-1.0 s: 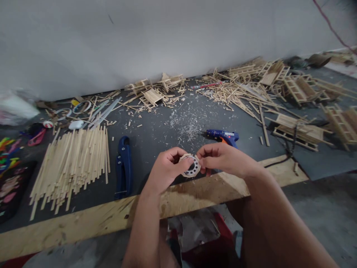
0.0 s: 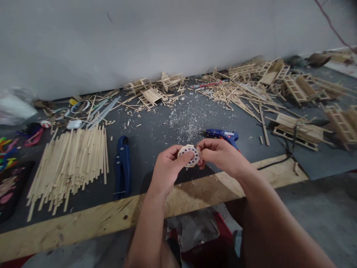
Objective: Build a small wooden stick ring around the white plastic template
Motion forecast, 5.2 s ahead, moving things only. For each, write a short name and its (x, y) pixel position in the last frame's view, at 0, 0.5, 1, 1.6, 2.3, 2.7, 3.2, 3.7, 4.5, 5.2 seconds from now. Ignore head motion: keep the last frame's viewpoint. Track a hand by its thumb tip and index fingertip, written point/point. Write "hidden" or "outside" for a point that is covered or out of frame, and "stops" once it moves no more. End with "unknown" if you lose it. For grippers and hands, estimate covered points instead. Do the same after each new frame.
white plastic ring template with wooden stick rim: (189, 156) (189, 149) (190, 146) (190, 148) (188, 148) (188, 148) (188, 147) (193, 153) (183, 155) (187, 157)
left hand: (193, 155)/(192, 153) (182, 146)/(184, 147) (180, 146)/(184, 147) (180, 146)/(184, 146) (177, 144)/(181, 146) (176, 145)/(181, 145) (183, 147)/(184, 143) (191, 153)/(189, 145) (179, 154)/(178, 149) (180, 156)/(180, 148)
right hand: (200, 156)/(197, 158) (198, 150)/(195, 148) (195, 146)/(194, 148) (195, 148)/(195, 149) (192, 148)/(191, 146) (193, 147)/(191, 146) (193, 147)/(191, 145) (193, 146)/(191, 146) (203, 145)/(201, 146) (231, 145)/(241, 140)

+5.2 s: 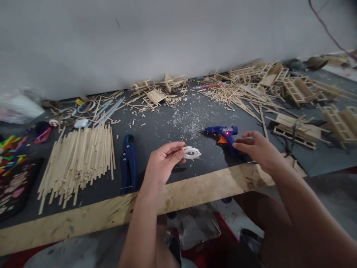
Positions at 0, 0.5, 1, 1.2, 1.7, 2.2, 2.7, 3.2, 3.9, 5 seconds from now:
white plastic ring template with wooden stick rim: (191, 153) (195, 151) (194, 150) (194, 150) (195, 151) (196, 150) (197, 150) (197, 151) (193, 154) (199, 153)
blue hot glue gun: (223, 134) (225, 127) (239, 137) (235, 143) (232, 144) (232, 144) (233, 144) (234, 139) (220, 125) (220, 125)
left hand: (186, 152)/(185, 145) (188, 149)/(188, 145) (186, 145)/(188, 142) (187, 143)/(190, 142) (188, 145)/(190, 143) (189, 144)/(191, 142) (189, 144)/(191, 142) (189, 146)/(192, 144) (186, 148)/(188, 146) (192, 147)/(195, 146)
right hand: (232, 143)/(242, 138) (225, 142)/(231, 133) (227, 148)/(225, 150) (223, 155)/(226, 160) (221, 157)/(224, 159) (220, 157)/(224, 161) (220, 156)/(224, 159) (221, 151)/(226, 153) (230, 132)/(227, 131) (208, 144)/(209, 145)

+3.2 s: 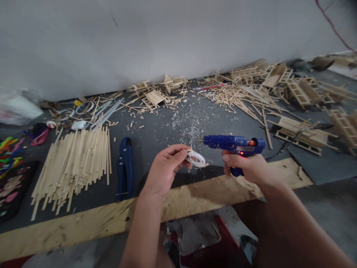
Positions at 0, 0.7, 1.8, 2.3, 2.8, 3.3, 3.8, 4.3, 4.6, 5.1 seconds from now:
blue hot glue gun: (235, 147) (221, 131) stops
short wooden stick piece: hidden hidden (203, 149) (219, 135) (200, 148) (197, 148) stops
right hand: (222, 158)/(226, 160) (231, 138)/(228, 136) (207, 150)/(209, 151) (225, 137)/(225, 135) (206, 149)/(205, 148) stops

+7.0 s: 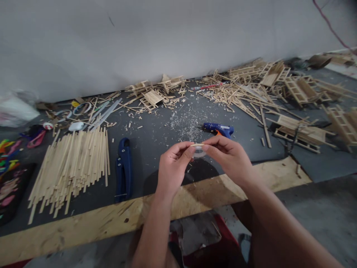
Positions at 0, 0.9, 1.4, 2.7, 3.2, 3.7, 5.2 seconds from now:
white plastic ring template with wooden stick rim: (199, 151) (198, 151) (200, 152) (199, 151) (198, 149) (198, 150) (198, 139)
short wooden stick piece: (197, 145) (197, 145) (198, 145) (198, 145) (198, 143) (197, 143) (197, 131)
left hand: (195, 149)/(195, 145) (194, 149)/(195, 146) (195, 148)/(195, 145) (196, 147)/(196, 144) (192, 146)/(193, 143) (193, 146)/(193, 143) (188, 142)/(186, 136)

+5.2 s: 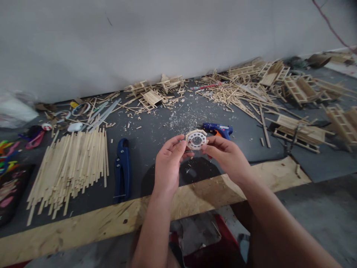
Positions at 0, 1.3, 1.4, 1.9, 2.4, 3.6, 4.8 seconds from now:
left hand: (186, 143)/(185, 137) (197, 149)/(198, 142) (195, 148)/(196, 143) (192, 140)/(191, 140) (193, 141)/(192, 142) (190, 142)/(190, 141) (186, 141)/(185, 142)
right hand: (204, 146)/(200, 146) (197, 143)/(197, 141) (201, 139)/(199, 140) (201, 140)/(199, 141) (205, 137)/(203, 141) (206, 137)/(202, 141) (215, 132)/(213, 137)

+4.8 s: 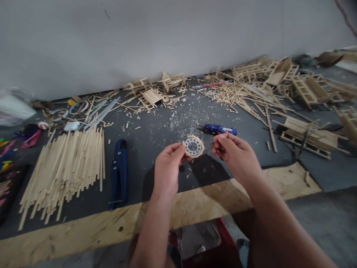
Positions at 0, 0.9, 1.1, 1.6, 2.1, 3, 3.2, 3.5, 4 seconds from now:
white plastic ring template with wooden stick rim: (194, 146) (193, 147) (193, 147) (193, 148) (193, 148) (189, 148) (188, 148) stops
left hand: (187, 145)/(186, 145) (185, 146)/(184, 146) (185, 146)/(184, 146) (185, 147)/(185, 146) (185, 147)/(185, 147) (182, 147)/(182, 146) (182, 147)/(181, 146) (182, 147)/(181, 146) (179, 148)/(179, 147)
right hand: (219, 136)/(216, 141) (216, 134)/(214, 142) (212, 141)/(213, 140) (209, 142)/(203, 145) (213, 136)/(211, 148) (223, 135)/(223, 133) (225, 134)/(220, 136) (232, 135)/(227, 134) (241, 136)/(224, 135)

